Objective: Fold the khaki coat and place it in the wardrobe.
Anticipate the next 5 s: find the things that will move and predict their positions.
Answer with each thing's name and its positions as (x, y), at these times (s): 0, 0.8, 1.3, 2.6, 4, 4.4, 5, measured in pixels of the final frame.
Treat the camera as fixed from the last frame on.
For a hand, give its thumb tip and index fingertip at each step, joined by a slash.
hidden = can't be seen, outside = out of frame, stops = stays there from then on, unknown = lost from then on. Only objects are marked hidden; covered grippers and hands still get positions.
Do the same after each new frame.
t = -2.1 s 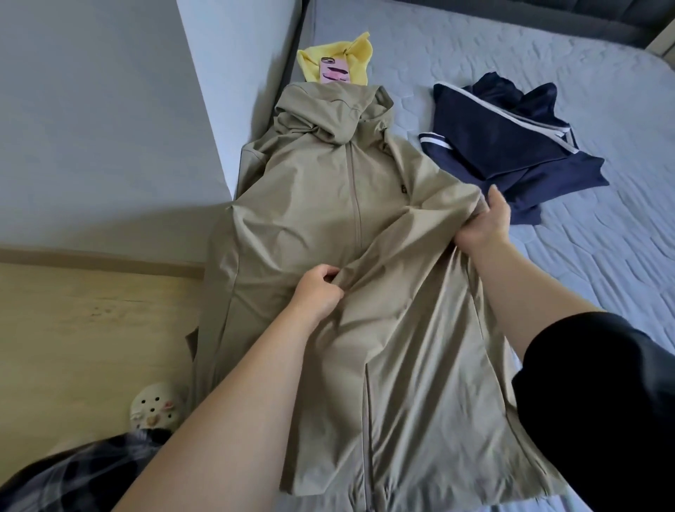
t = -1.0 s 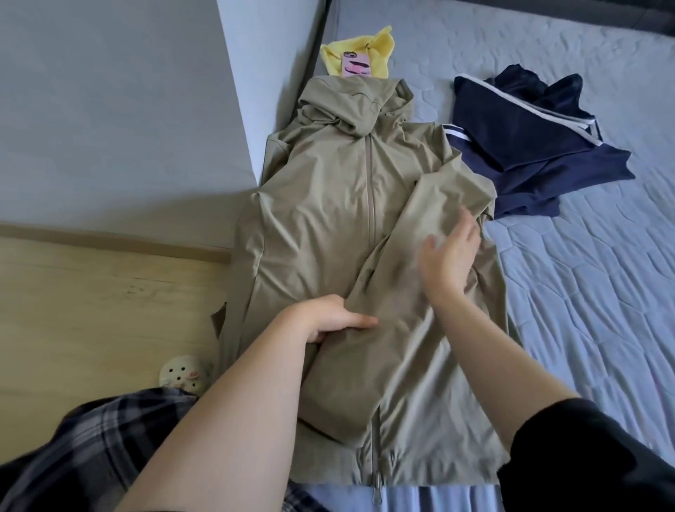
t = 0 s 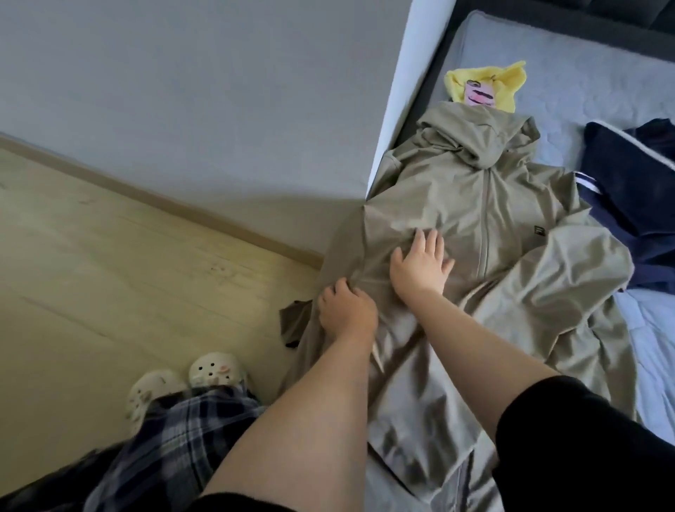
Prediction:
khaki hooded coat: (477, 301) (466, 290) (464, 287) (476, 315) (486, 330) (483, 325) (478, 323)
left hand: (349, 286)/(338, 278) (334, 233)/(348, 238) (291, 221)/(294, 216) (379, 288)/(387, 279) (433, 296)/(443, 304) (447, 319)/(445, 325) (432, 355)/(450, 353)
right hand: (401, 250)/(424, 231) (392, 265)/(417, 242) (393, 266)/(417, 242) (560, 273)/(535, 266) (528, 382)/(574, 400) (538, 394)/(534, 405) (522, 387)/(547, 422)

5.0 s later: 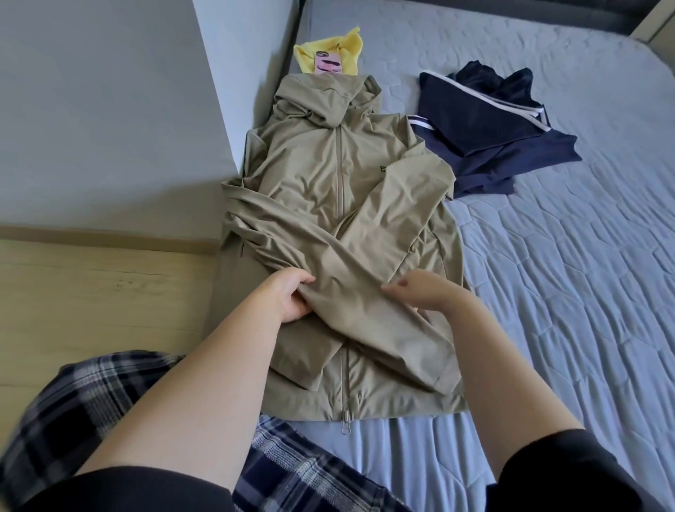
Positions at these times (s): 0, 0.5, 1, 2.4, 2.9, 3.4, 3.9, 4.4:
khaki hooded coat: (340, 249) (342, 252) (343, 246) (339, 240) (345, 238) (347, 220) (342, 217) (342, 216)
left hand: (313, 286)/(326, 279) (308, 261)/(310, 261) (254, 240)/(260, 247) (270, 218)/(258, 189) (311, 214)/(304, 190) (328, 158)/(317, 140) (321, 166)/(310, 140) (316, 167)/(318, 153)
right hand: (382, 288)/(402, 306) (397, 258)/(400, 253) (330, 205)/(329, 215) (326, 221)/(330, 201) (341, 208)/(341, 208) (341, 135)/(342, 110) (356, 133)/(354, 130) (339, 133)/(338, 146)

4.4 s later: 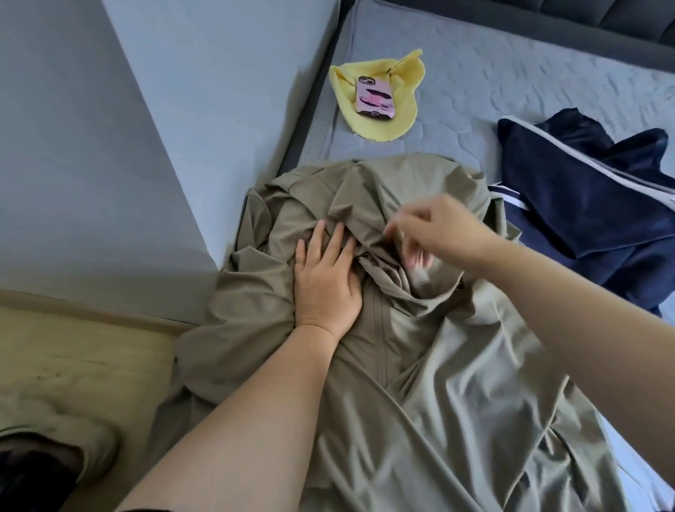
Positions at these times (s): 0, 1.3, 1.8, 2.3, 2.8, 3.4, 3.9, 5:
khaki hooded coat: (385, 364) (391, 373) (398, 372) (401, 379) (404, 398) (390, 379) (391, 352) (398, 398)
left hand: (348, 267)/(353, 238) (342, 210)/(337, 220) (335, 113)/(323, 130) (367, 216)/(370, 177) (315, 199)/(331, 182) (362, 309)/(356, 268) (362, 193)/(375, 150) (312, 207)/(325, 204)
right hand: (396, 222)/(390, 241) (413, 234)/(400, 199) (426, 81)/(469, 91) (421, 178)/(465, 158) (489, 200)/(502, 189) (423, 310)/(436, 286) (430, 199)/(425, 145) (521, 223)/(507, 207)

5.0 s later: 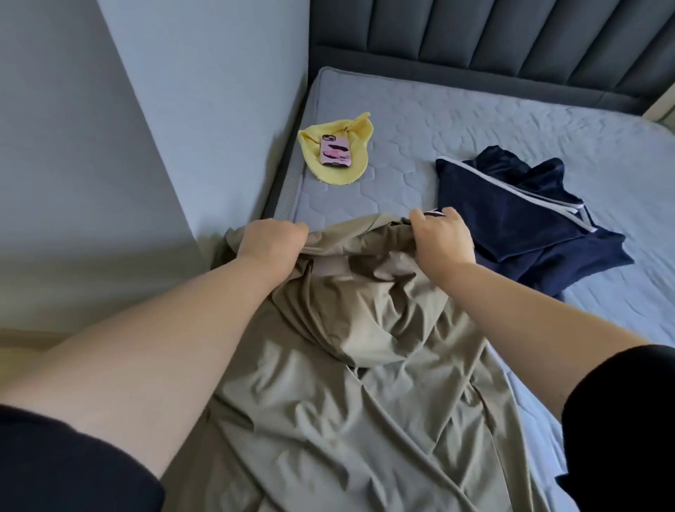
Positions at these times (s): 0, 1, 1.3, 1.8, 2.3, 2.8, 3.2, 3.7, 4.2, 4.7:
khaki hooded coat: (356, 375) (365, 511) (357, 501) (353, 483) (357, 470) (354, 478) (355, 483) (349, 444) (344, 409) (353, 464)
left hand: (283, 240)/(293, 237) (266, 434)/(295, 435) (312, 435)/(311, 387) (317, 382)/(310, 338) (249, 352)/(233, 326) (301, 340)/(307, 294) (264, 345)/(267, 329) (232, 293)/(242, 290) (240, 299)/(248, 295) (218, 486)/(236, 471)
right hand: (434, 239)/(421, 229) (445, 441)/(434, 437) (388, 414)/(391, 373) (409, 351)/(406, 313) (416, 337)/(413, 331) (367, 358)/(351, 307) (398, 349)/(394, 331) (413, 270)/(399, 265) (444, 284)/(429, 275) (433, 507)/outside

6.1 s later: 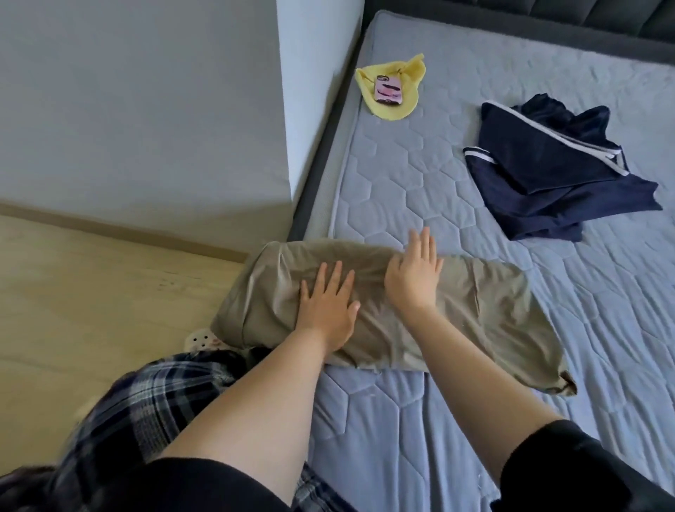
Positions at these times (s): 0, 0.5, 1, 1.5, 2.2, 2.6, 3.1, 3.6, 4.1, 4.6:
khaki hooded coat: (390, 311) (393, 312) (397, 308) (390, 310) (392, 308) (424, 303) (421, 301) (369, 291) (301, 263) (371, 300)
left hand: (354, 297)/(349, 265) (289, 271)/(276, 255) (262, 244)/(267, 263) (253, 267)/(258, 305) (255, 251)/(253, 250) (385, 267)/(394, 261) (361, 292)/(336, 272) (287, 266)/(301, 279) (255, 262)/(278, 260) (320, 274)/(286, 271)
right hand: (402, 256)/(413, 229) (352, 282)/(362, 258) (351, 282)/(362, 257) (350, 282)/(360, 259) (388, 267)/(379, 259) (485, 261)/(452, 265) (425, 289)/(423, 289) (339, 245)/(336, 233) (272, 206)/(273, 195) (431, 307)/(424, 298)

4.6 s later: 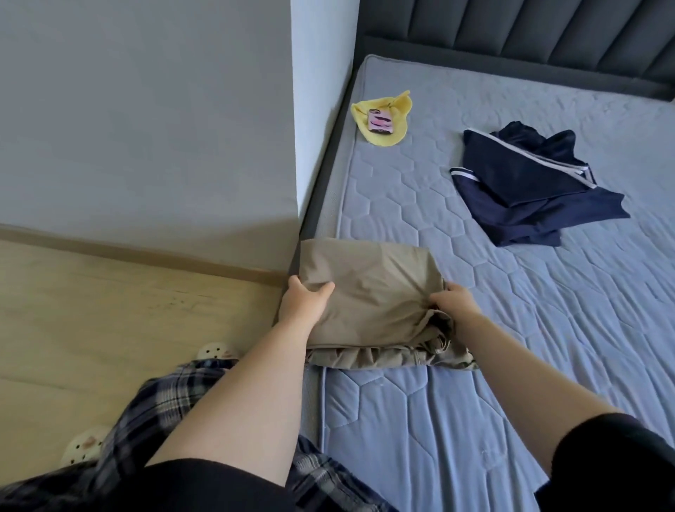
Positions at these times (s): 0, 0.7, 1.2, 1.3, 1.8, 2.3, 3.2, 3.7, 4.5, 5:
khaki hooded coat: (378, 302) (381, 310) (380, 316) (379, 316) (382, 317) (379, 309) (380, 309) (373, 306) (391, 297) (392, 303)
left hand: (330, 280)/(298, 280) (372, 304)/(365, 272) (357, 311)/(350, 279) (356, 310)/(349, 278) (392, 318)/(386, 286) (362, 274)/(377, 298) (360, 254)/(381, 261) (360, 290)/(372, 282) (315, 287)/(320, 292) (355, 296)/(345, 299)
right hand: (432, 306)/(425, 298) (424, 261)/(422, 233) (409, 289)/(423, 271) (413, 288)/(429, 273) (412, 303)/(418, 313) (408, 249)/(388, 280) (447, 241)/(413, 279) (404, 302)/(408, 301) (378, 354)/(367, 324) (419, 305)/(432, 316)

